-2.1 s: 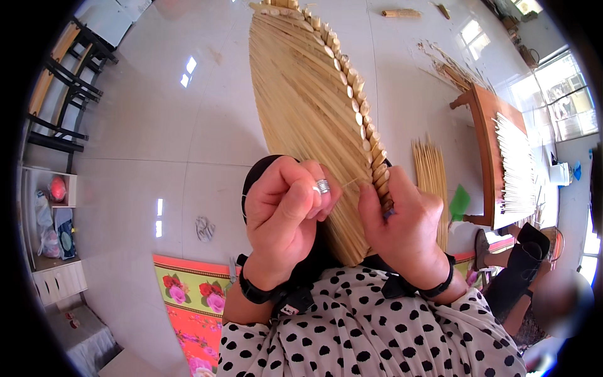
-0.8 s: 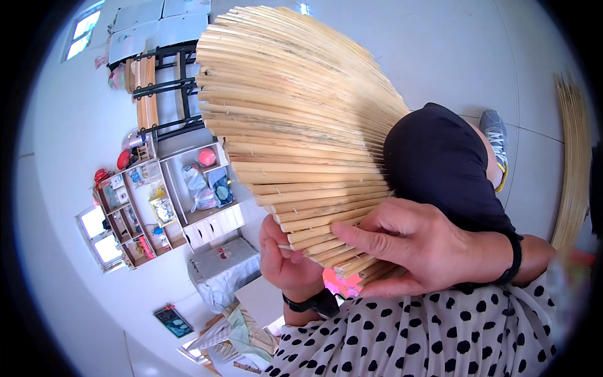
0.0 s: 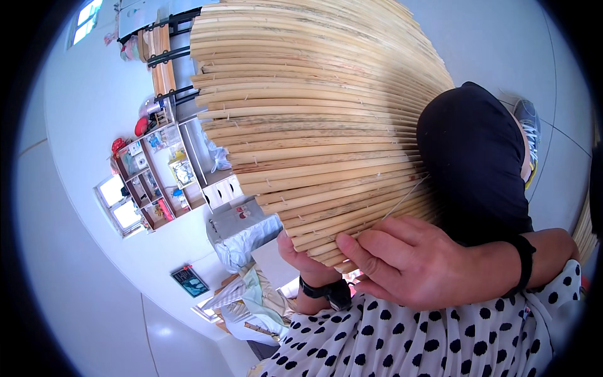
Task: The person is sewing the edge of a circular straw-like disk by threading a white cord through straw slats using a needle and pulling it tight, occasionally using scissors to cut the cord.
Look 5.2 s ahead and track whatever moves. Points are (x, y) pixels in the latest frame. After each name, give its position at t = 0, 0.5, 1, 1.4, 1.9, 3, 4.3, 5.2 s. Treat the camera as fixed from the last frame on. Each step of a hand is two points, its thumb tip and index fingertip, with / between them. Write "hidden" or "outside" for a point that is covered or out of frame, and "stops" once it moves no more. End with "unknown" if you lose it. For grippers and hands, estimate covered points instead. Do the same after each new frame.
round straw disk: (316, 118) (316, 120) (285, 152) (346, 97) (402, 99) (335, 175) stops
white cord: (403, 198) (403, 203) (275, 204) (323, 182) (361, 184) (358, 222) (328, 225) (327, 308)
left hand: (279, 234)/(300, 197) (282, 223)/(303, 193) (257, 197)/(274, 212) (298, 172)/(324, 190) (337, 200)/(351, 202) (295, 174)/(292, 160) (296, 213)/(295, 211) (307, 309)/(373, 289)
right hand: (372, 282)/(348, 240) (373, 283)/(352, 239) (348, 245)/(309, 200) (412, 215)/(412, 141) (479, 213)/(530, 146) (371, 259)/(366, 251) (376, 257)/(361, 237) (334, 354)/(328, 329)

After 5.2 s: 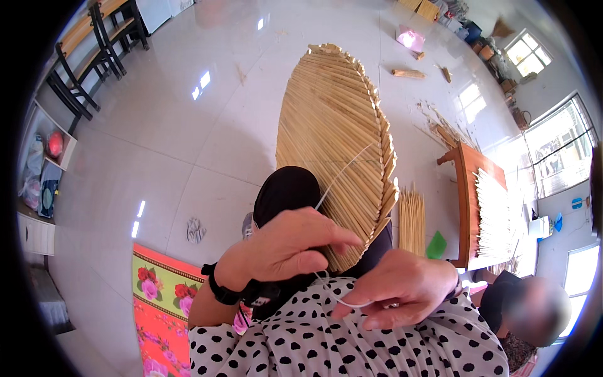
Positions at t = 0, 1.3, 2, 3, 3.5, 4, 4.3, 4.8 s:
round straw disk: (337, 151) (337, 151) (337, 151) (337, 151) (347, 156) (355, 153) (314, 150) (273, 127)
white cord: (325, 283) (316, 298) (303, 240) (361, 271) (308, 242) (241, 280) (224, 302) (226, 285)
left hand: (330, 264)/(352, 241) (92, 283)/(106, 273) (125, 211)/(126, 204) (343, 251)/(362, 242) (269, 231)/(274, 227) (210, 272)/(215, 267) (174, 284)/(180, 279) (190, 253)/(186, 248)
right hand: (366, 330)/(337, 312) (494, 296)/(472, 274) (547, 170)/(545, 153) (361, 209)/(322, 204) (384, 135)/(360, 126) (401, 106)/(393, 103) (383, 114)/(385, 102) (318, 93)/(332, 87)

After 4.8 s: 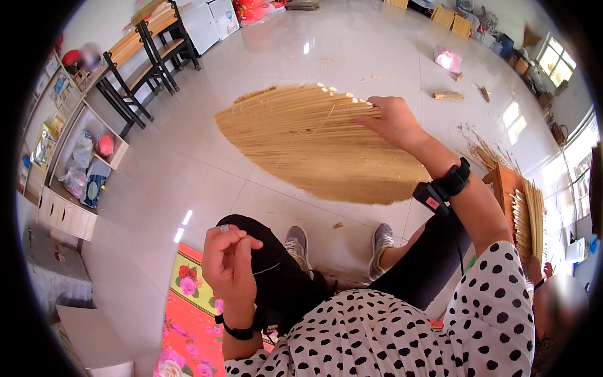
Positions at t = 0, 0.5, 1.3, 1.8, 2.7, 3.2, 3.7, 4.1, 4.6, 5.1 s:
round straw disk: (320, 146) (329, 157) (354, 165) (354, 163) (353, 158) (351, 158) (351, 157) (349, 156) stops
white cord: (269, 269) (291, 146) (321, 150) (371, 136) (373, 134) (374, 133) (318, 145) stops
metal sewing needle: hidden (297, 179) (383, 155) (381, 146) (384, 150) hidden hidden hidden hidden hidden
left hand: (243, 239)/(241, 233) (295, 192)/(296, 185) (374, 166)/(376, 157) (368, 150)/(371, 145) (376, 152)/(379, 145) (370, 151)/(378, 144) (372, 155)/(376, 149) (372, 151)/(373, 146) (372, 152)/(369, 148) (363, 154)/(365, 150)
right hand: (357, 118)/(370, 112) (377, 136)/(390, 139) (410, 146)/(413, 164) (411, 148)/(411, 165) (410, 145)/(402, 158) (408, 150)/(401, 159) (405, 155)/(400, 164) (403, 153)/(399, 164) (403, 153)/(396, 161) (398, 156)/(390, 159)

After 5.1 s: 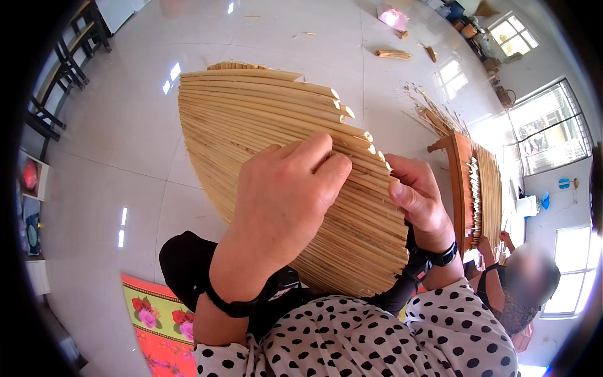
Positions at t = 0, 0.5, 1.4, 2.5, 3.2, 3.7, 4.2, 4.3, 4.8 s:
white cord: (241, 173) (240, 174) hidden (242, 177) (326, 146) (323, 147) (321, 149) stops
left hand: (323, 174)/(329, 171) (333, 189)/(339, 186) (334, 181)/(340, 175) (331, 186)/(338, 179) (311, 182)/(324, 175) (318, 181)/(328, 177) (315, 185)/(327, 180) (316, 184)/(327, 182) (324, 188)/(332, 184)
right hand: (388, 186)/(364, 174) (384, 200)/(361, 177) (384, 198)/(360, 178) (383, 202)/(359, 174) (387, 186)/(364, 166) (391, 191)/(361, 171) (390, 195)/(360, 172) stops

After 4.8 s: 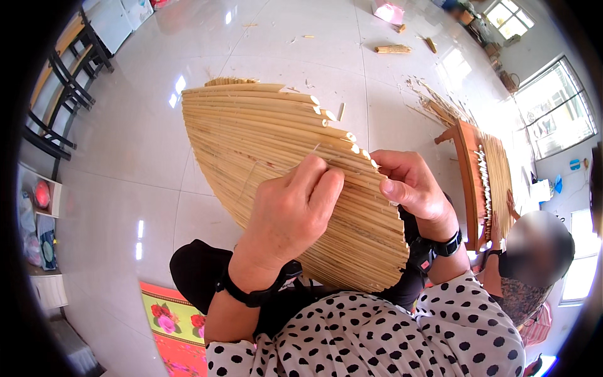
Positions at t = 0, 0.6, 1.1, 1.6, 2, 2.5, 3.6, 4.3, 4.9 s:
round straw disk: (295, 181) (293, 185) (292, 189) (298, 188) (295, 189) (294, 192) (299, 196) (305, 194) (305, 194)
white cord: (315, 149) (305, 162) (300, 166) (307, 157) (303, 162) (351, 203) (349, 194) (346, 189) (351, 186)
left hand: (323, 184)/(328, 179) (331, 194)/(336, 183) (331, 213)/(338, 208) (326, 190)/(328, 185) (339, 189)/(338, 185) (336, 225)/(335, 220) (324, 199)/(324, 196) (325, 203)/(325, 203) (346, 201)/(344, 197)
right hand: (380, 185)/(354, 168) (371, 194)/(353, 175) (362, 201)/(345, 176) (364, 193)/(351, 175) (364, 198)/(349, 177) (367, 196)/(351, 180) (365, 189)/(348, 173) stops

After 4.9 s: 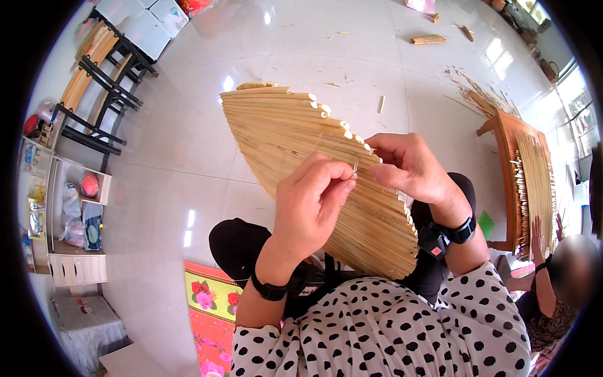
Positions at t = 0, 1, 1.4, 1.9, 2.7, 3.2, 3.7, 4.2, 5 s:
round straw disk: (320, 176) (313, 193) (310, 203) (312, 202) (278, 233) (268, 262) (313, 224) (348, 178) (297, 169)
white cord: (355, 168) (259, 274) (268, 231) (289, 224) (293, 281) (281, 298) (300, 249) (298, 247) (142, 344)
left hand: (351, 181)/(347, 177) outside outside (202, 360)/(204, 358) (180, 283)/(182, 282) (172, 209)/(171, 199) (219, 136)/(222, 131) (140, 301)/(140, 293) unknown
right hand: (370, 171)/(360, 156) (359, 162)/(352, 150) (356, 155)/(352, 150) (363, 169)/(360, 160) (333, 245)/(314, 203) (311, 286)/(281, 236) (337, 181)/(308, 193) (388, 104)/(380, 99) (333, 123)/(330, 101)

